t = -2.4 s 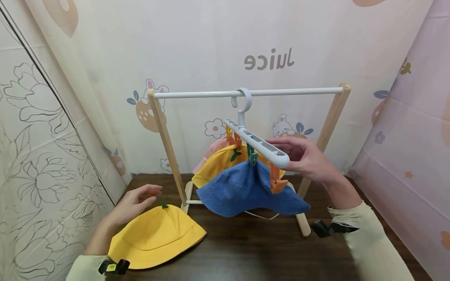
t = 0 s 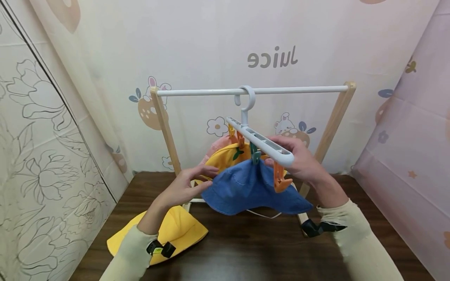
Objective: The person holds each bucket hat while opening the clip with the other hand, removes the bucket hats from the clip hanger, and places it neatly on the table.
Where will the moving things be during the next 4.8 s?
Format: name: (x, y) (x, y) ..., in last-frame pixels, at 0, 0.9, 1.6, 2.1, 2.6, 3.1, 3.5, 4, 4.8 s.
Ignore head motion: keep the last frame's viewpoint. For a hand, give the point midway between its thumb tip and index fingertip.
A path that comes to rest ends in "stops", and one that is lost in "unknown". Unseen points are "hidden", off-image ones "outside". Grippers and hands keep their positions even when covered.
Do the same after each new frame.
blue bucket hat: (252, 189) (252, 189) (252, 188) (250, 188) (246, 189) (241, 191) (236, 189) (234, 190) (227, 190)
pale blue clip hanger: (255, 138) (255, 138) (256, 138) (254, 140) (248, 142) (236, 142) (229, 138) stops
left hand: (222, 178) (236, 171) (238, 174) (237, 177) (234, 178) (225, 177) (220, 176) stops
right hand: (269, 151) (265, 153) (263, 153) (263, 153) (259, 152) (256, 153) (250, 151) (241, 154) (236, 153)

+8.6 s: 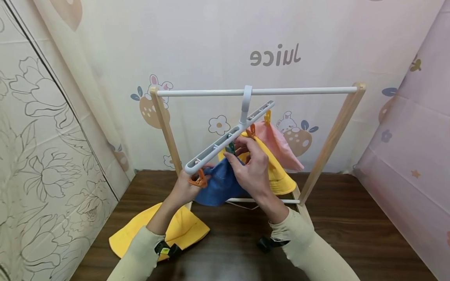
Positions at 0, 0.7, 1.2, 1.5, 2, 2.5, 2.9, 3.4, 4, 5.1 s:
blue bucket hat: (222, 185) (223, 189) (223, 193) (224, 194) (224, 194) (224, 195) (224, 196) (225, 196) (224, 197) (219, 200)
pale blue clip hanger: (234, 133) (233, 134) (233, 134) (233, 133) (232, 130) (228, 128) (225, 125) (224, 123) (222, 122) (219, 119)
left hand: (219, 172) (219, 175) (220, 177) (220, 178) (219, 178) (219, 179) (219, 180) (219, 180) (219, 181) (210, 185)
right hand: (235, 147) (235, 147) (235, 146) (235, 147) (236, 145) (231, 142) (230, 140) (229, 139) (229, 145) (248, 165)

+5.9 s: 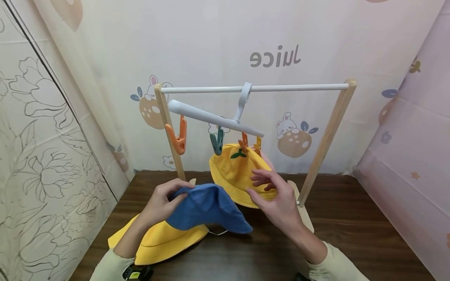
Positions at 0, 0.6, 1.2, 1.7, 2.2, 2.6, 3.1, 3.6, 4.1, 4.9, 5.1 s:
blue bucket hat: (206, 208) (202, 215) (202, 222) (205, 230) (208, 230) (207, 229) (204, 223) (202, 226) stops
left hand: (196, 192) (191, 199) (188, 206) (192, 213) (195, 214) (195, 210) (191, 206) (191, 210) (191, 210) (188, 209) (188, 206)
right hand: (258, 182) (271, 185) (276, 190) (281, 191) (288, 191) (290, 189) (292, 190) (295, 191) (296, 192) (300, 191) (301, 189)

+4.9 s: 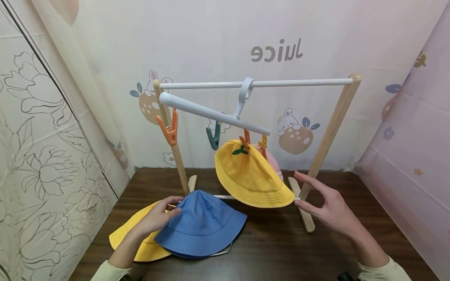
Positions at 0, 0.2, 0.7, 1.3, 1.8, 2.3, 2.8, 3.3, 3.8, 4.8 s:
left hand: (189, 206) (189, 203) (189, 188) (196, 178) (203, 170) (211, 165) (218, 158) (223, 150) (228, 142) (237, 137)
right hand: (302, 188) (303, 187) (306, 184) (307, 180) (302, 177) (294, 178) (287, 177) (284, 172) (278, 165) (272, 158)

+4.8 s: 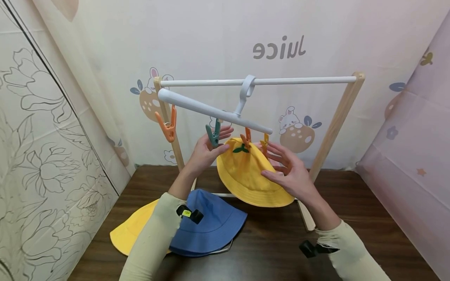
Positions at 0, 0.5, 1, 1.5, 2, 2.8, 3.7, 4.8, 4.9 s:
left hand: (237, 135) (243, 132) (248, 131) (250, 134) stops
right hand: (273, 157) (269, 157) (268, 158) (267, 160) (266, 162) stops

